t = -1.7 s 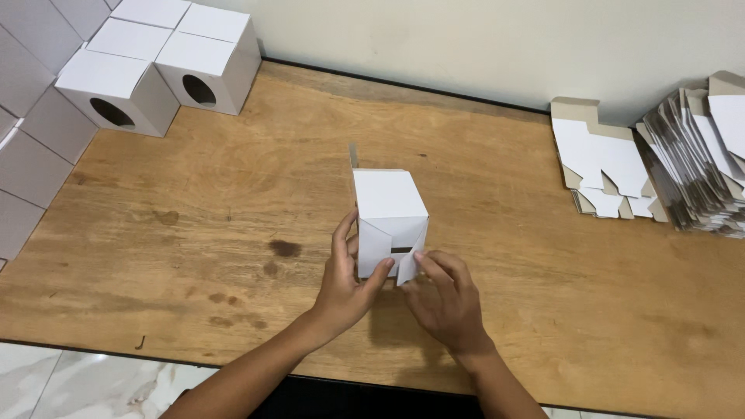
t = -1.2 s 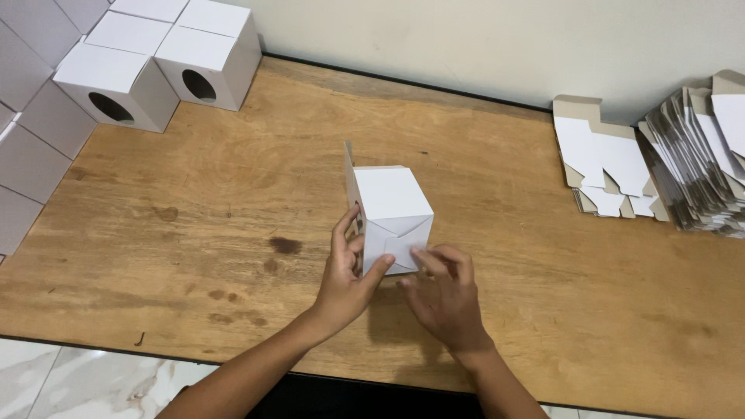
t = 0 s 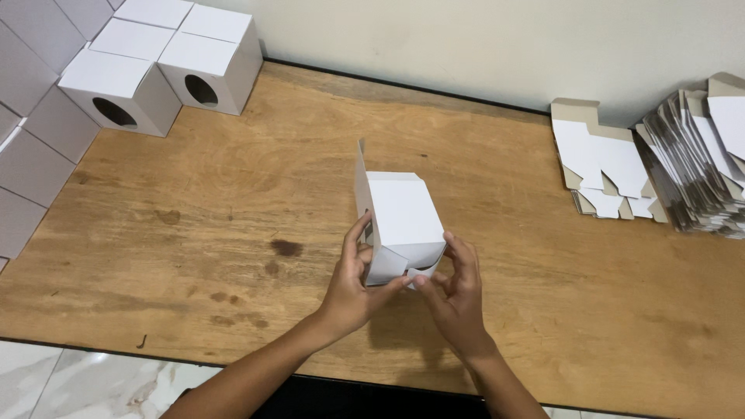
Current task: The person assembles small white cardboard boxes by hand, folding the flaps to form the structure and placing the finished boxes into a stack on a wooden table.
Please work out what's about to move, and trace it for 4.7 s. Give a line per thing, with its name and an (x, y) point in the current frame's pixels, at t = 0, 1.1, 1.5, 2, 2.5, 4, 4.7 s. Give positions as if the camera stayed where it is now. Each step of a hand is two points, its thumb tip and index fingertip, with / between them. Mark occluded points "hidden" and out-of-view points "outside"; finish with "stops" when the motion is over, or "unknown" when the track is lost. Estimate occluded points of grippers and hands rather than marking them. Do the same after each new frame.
left hand: (409, 281)/(366, 212) (399, 273)/(368, 215) (398, 270)/(369, 216) (397, 272)/(371, 217) (399, 271)/(370, 216) (401, 275)/(376, 220) (387, 273)/(338, 204)
right hand: (418, 279)/(445, 236) (423, 271)/(443, 244) (429, 269)/(447, 242) (416, 276)/(447, 244) (411, 281)/(443, 248) (418, 271)/(440, 237) (414, 288)/(403, 298)

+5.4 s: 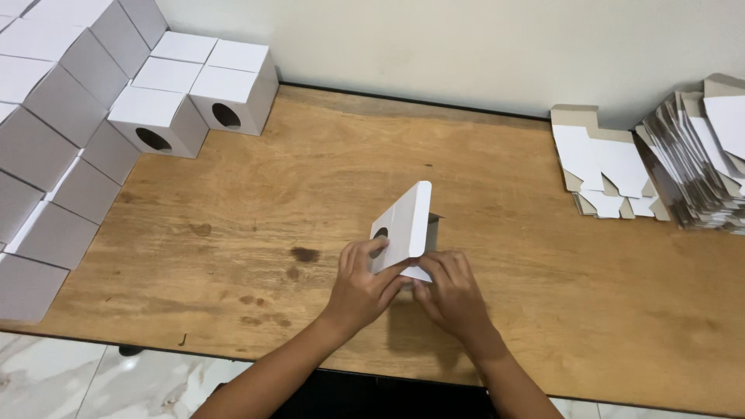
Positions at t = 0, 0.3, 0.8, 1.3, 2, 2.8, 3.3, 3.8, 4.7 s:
left hand: (410, 278)/(409, 262) (406, 276)/(405, 260) (403, 281)/(403, 267) (404, 280)/(401, 270) (403, 271)/(408, 271) (405, 273)/(405, 269) (406, 272)/(412, 268) (400, 272)/(404, 270) (401, 285)/(395, 270)
right hand: (409, 282)/(413, 261) (411, 281)/(412, 263) (416, 281)/(412, 269) (417, 282)/(414, 268) (417, 272)/(417, 267) (415, 274)/(416, 272) (423, 272)/(425, 275) (412, 284)/(418, 278) (411, 290)/(404, 277)

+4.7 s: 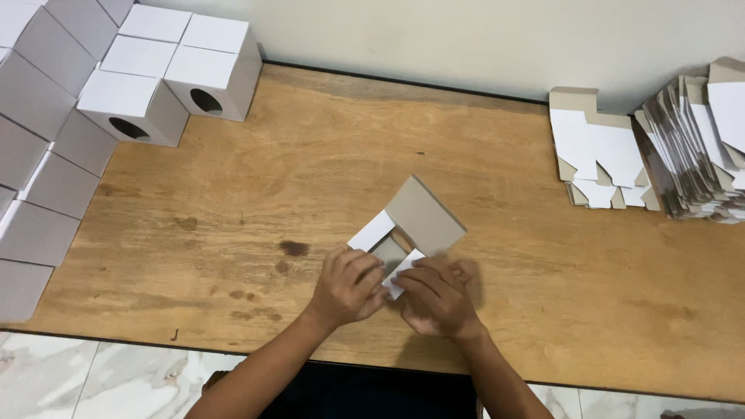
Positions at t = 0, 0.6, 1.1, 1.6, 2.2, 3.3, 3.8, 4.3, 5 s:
white cardboard box with oval window: (391, 250) (394, 242) (391, 243) (387, 243) (387, 266) (402, 272) (402, 279) (396, 274) (402, 262)
left hand: (389, 289)/(383, 274) (390, 272)/(386, 276) (388, 273)/(388, 275) (389, 276)/(392, 276) (381, 296)/(376, 245) (390, 281)/(384, 278) (396, 288)/(396, 288) (393, 284)/(389, 286) (369, 261)/(370, 262)
right hand: (399, 293)/(391, 281) (404, 276)/(408, 269) (409, 272)/(410, 271) (408, 273)/(407, 273) (421, 269)/(432, 263) (406, 283)/(409, 275) (404, 283)/(407, 291) (404, 287)/(410, 286) (434, 265)/(442, 263)

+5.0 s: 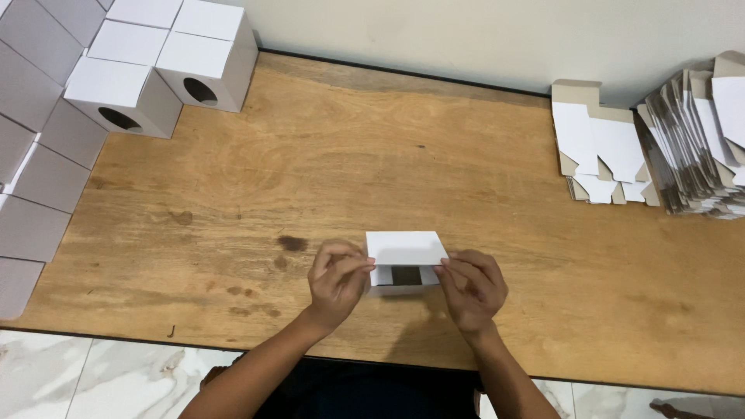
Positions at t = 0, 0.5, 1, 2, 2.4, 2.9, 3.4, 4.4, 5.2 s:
white cardboard box with oval window: (404, 260) (404, 242) (408, 235) (403, 212) (400, 209) (402, 246) (398, 269) (234, 301) (64, 138)
left hand: (371, 259)/(372, 260) (376, 259)/(377, 256) (379, 261)/(381, 258) (370, 254)/(367, 223) (395, 272)/(367, 215) (396, 287)/(381, 240) (361, 250)/(365, 213) (280, 257)/(274, 210) (134, 109)/(101, 121)
right hand: (437, 262)/(445, 261) (428, 255)/(431, 255) (432, 255)/(429, 251) (433, 269)/(465, 219) (427, 268)/(474, 223) (422, 262)/(418, 245) (425, 262)/(434, 216) (341, 280)/(366, 208) (182, 140)/(209, 87)

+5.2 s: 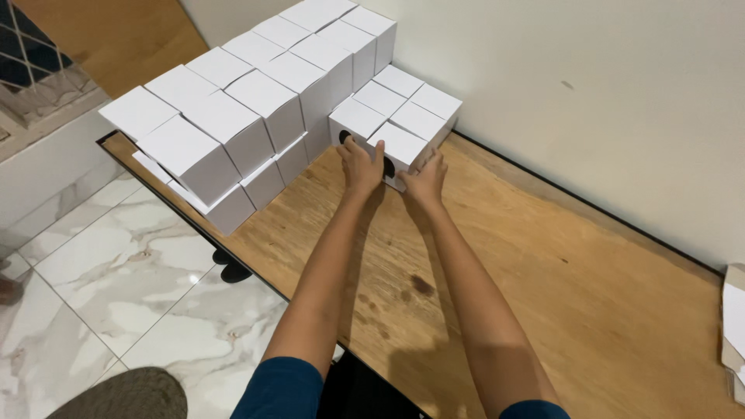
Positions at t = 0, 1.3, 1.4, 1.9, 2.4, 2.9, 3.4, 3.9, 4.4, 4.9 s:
white cardboard box with oval window: (396, 154) (422, 164) stops
white cardboard box blank with loose flaps: outside outside outside (552, 223) (543, 217) (568, 247) (623, 337) (604, 345) (598, 341) (599, 340)
left hand: (382, 141)/(354, 139) (483, 212)/(477, 209) (491, 216)/(487, 212) (516, 247)/(510, 238) (505, 241)/(506, 237) (525, 242)/(532, 241) (556, 361)/(564, 352) (527, 357)/(554, 353) (528, 374)/(535, 364) (535, 381)/(531, 329)
right hand: (399, 174)/(436, 148) (485, 224)/(495, 208) (504, 222)/(516, 210) (537, 252)/(564, 252) (557, 239)/(558, 243) (575, 271)/(596, 260) (585, 360)/(682, 351) (560, 370)/(634, 349) (566, 373)/(605, 348) (565, 377)/(601, 339)

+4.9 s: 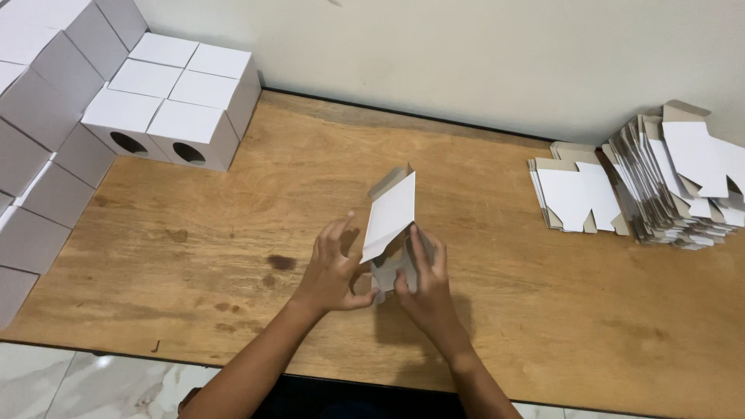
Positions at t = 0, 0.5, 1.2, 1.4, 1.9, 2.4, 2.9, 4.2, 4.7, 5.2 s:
white cardboard box blank with loose flaps: (391, 229) (392, 230) (374, 217) (373, 215) (375, 219) (381, 220) (380, 221) (382, 222) (373, 228) (376, 245)
left hand: (384, 288)/(365, 246) (380, 274)/(368, 246) (366, 257)/(378, 247) (369, 258)/(377, 246) (379, 259)/(358, 248) (373, 263)/(373, 253) (382, 265)/(375, 260) (381, 284)/(372, 262) (363, 277)/(364, 248) (361, 273)/(374, 263)
right hand: (403, 272)/(411, 224) (408, 265)/(404, 225) (394, 290)/(409, 273) (383, 295)/(374, 289) (389, 270)/(391, 262) (394, 269)/(398, 262) (392, 273)/(393, 267) (400, 275)/(401, 274) (412, 269)/(440, 267) (410, 295)/(436, 237)

